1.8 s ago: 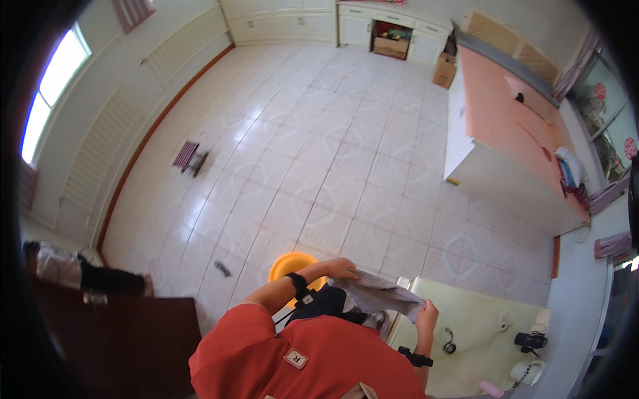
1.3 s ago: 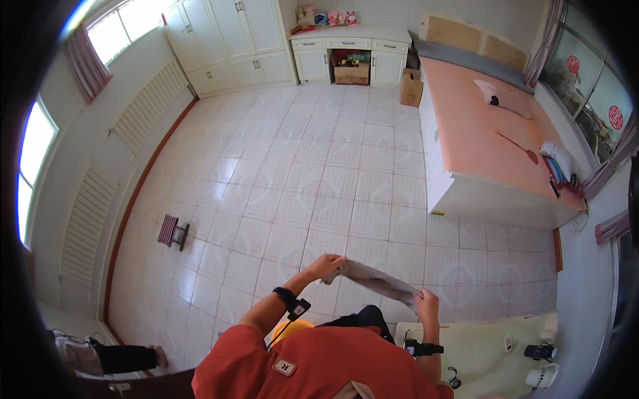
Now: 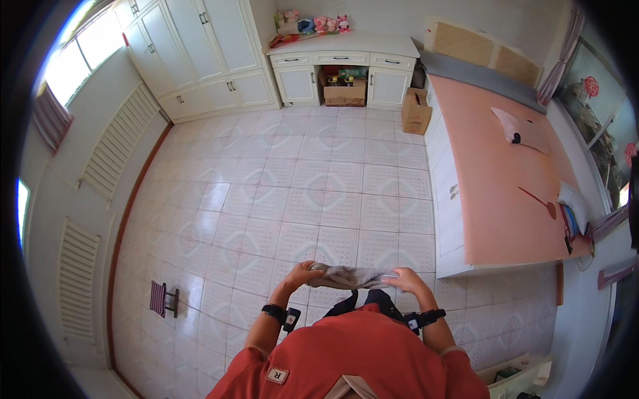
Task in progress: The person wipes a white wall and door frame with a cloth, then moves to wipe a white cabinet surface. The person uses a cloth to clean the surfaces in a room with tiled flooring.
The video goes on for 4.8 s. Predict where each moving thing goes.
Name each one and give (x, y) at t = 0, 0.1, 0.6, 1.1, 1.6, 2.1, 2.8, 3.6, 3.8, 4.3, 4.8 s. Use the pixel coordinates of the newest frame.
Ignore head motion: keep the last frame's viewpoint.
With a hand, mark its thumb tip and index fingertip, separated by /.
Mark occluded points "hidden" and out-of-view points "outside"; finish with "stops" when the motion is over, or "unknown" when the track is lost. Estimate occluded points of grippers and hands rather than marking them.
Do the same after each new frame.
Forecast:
gray cleaning cloth: (349, 276) (338, 274) (301, 213) (281, 173) (270, 127) (269, 105) (267, 67) (250, 22) (251, 21) outside outside
left hand: (321, 269)/(321, 268) (305, 265)/(307, 266) (270, 223)/(271, 227) (255, 178)/(260, 189) (243, 130)/(242, 140) (247, 102)/(247, 111) (252, 65)/(256, 69) (251, 27)/(247, 24) (253, 26)/(249, 22) outside outside
right hand: (382, 278)/(391, 275) (371, 273)/(379, 267) (332, 197)/(335, 195) (314, 152)/(319, 155) (300, 120)/(305, 127) (293, 99)/(294, 106) (283, 60)/(282, 65) (250, 23)/(253, 20) (250, 23)/(252, 19) outside outside

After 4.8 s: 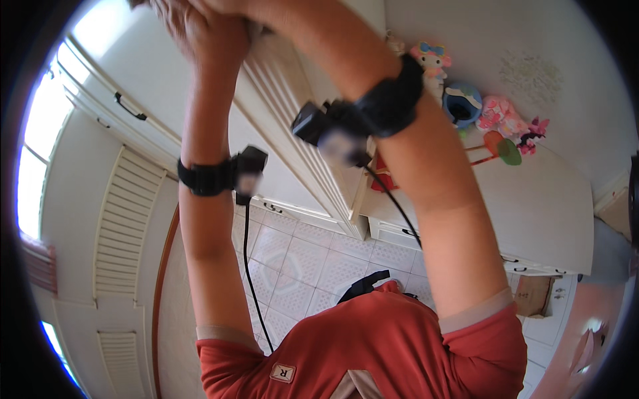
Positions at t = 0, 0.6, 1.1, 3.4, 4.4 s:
gray cleaning cloth: (250, 26) (294, 112) (315, 149) (336, 193) (390, 223)
left hand: outside (309, 142)/(273, 127) (319, 177)/(306, 154) (341, 217)/(334, 197) (385, 264)/(382, 266)

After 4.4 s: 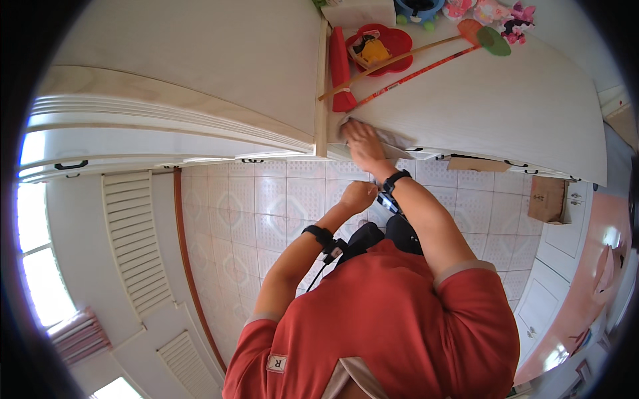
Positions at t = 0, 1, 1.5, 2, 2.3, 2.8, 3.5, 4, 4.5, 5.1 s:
gray cleaning cloth: (371, 143) (474, 160) (356, 144) (420, 130) (504, 131) (553, 137) (526, 141) (485, 123) (480, 101) (561, 104)
left hand: (376, 190)/(374, 192) (440, 182)/(438, 181) (340, 158)/(337, 164) (403, 131)/(399, 123) (481, 138)/(482, 112) (436, 115)/(425, 96) (437, 116)/(427, 96) (440, 114)/(430, 96) (438, 115)/(430, 98) (499, 103)/(490, 86)
right hand: (351, 144)/(347, 128) (477, 144)/(489, 134) (349, 149)/(346, 131) (411, 129)/(415, 111) (507, 119)/(514, 109) (561, 131)/(570, 127) (534, 129)/(538, 119) (489, 114)/(501, 104) (473, 104)/(471, 88) (553, 98)/(558, 90)

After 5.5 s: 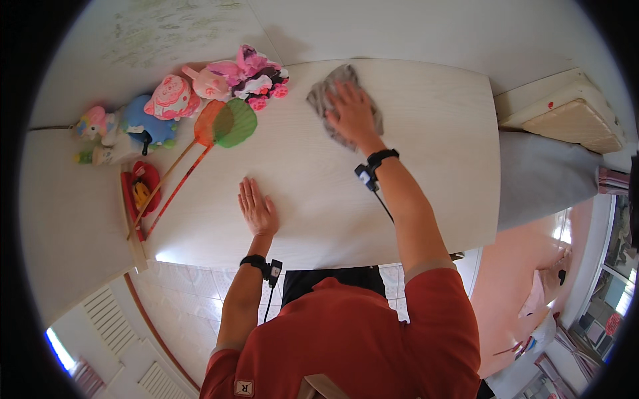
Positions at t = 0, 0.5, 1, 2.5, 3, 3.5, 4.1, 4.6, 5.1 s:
gray cleaning cloth: (344, 105) (470, 114) (395, 94) (478, 150) (471, 227) (378, 228) (221, 246) (279, 234) (410, 179)
right hand: (333, 111)/(334, 91) (459, 100)/(474, 97) (392, 93)/(398, 77) (481, 146)/(498, 142) (471, 220)/(488, 223) (370, 230)/(396, 220) (217, 265)/(208, 246) (277, 238)/(276, 217) (406, 176)/(428, 167)

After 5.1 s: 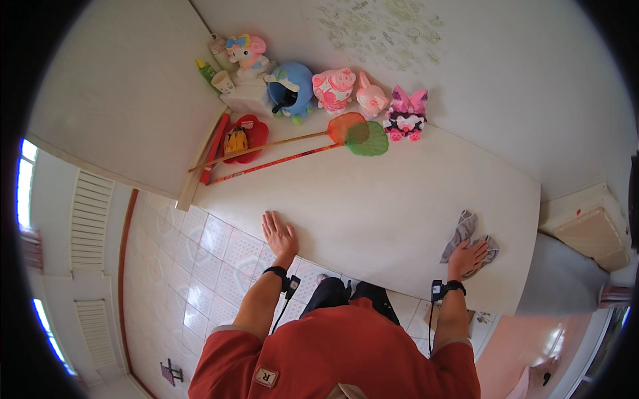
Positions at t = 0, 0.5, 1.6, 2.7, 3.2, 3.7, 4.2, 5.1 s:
gray cleaning cloth: (469, 244) (373, 188) (389, 246) (312, 228) (314, 233) (467, 279) (459, 242) (266, 217)
left hand: (287, 223)/(273, 211) (287, 225)/(272, 212) (332, 224)/(329, 205) (282, 220)/(278, 206) (282, 219)/(277, 204) (280, 218)/(273, 202) (285, 220)/(275, 204) (267, 227)/(258, 212)
right hand: (468, 241)/(485, 239) (366, 193)/(379, 173) (391, 251)/(399, 232) (302, 245)/(303, 221) (309, 250)/(308, 229) (469, 283)/(483, 276) (456, 242)/(474, 239) (264, 234)/(260, 215)

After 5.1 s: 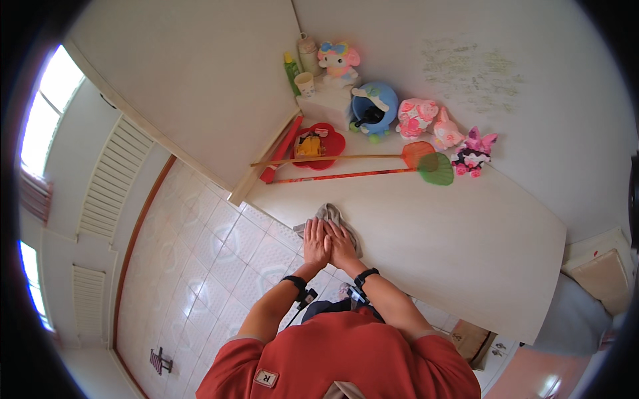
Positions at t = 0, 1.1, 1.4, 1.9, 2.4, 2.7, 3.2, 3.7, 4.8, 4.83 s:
gray cleaning cloth: (329, 227) (428, 266) (374, 241) (325, 222) (380, 251) (427, 275) (491, 312) (463, 296) (291, 209) (287, 209)
left hand: (329, 237)/(321, 221) (419, 285)/(432, 265) (367, 260)/(374, 237) (322, 248)/(318, 219) (375, 277)/(378, 247) (417, 299)/(430, 270) (470, 329)/(491, 311) (444, 314)/(461, 294) (291, 242)/(283, 215) (287, 241)/(279, 215)
right hand: (324, 244)/(322, 225) (404, 289)/(421, 264) (356, 267)/(368, 239) (320, 245)/(320, 223) (373, 277)/(377, 253) (408, 299)/(425, 275) (476, 331)/(489, 313) (448, 310)/(463, 294) (293, 226)/(285, 210) (289, 225)/(281, 210)

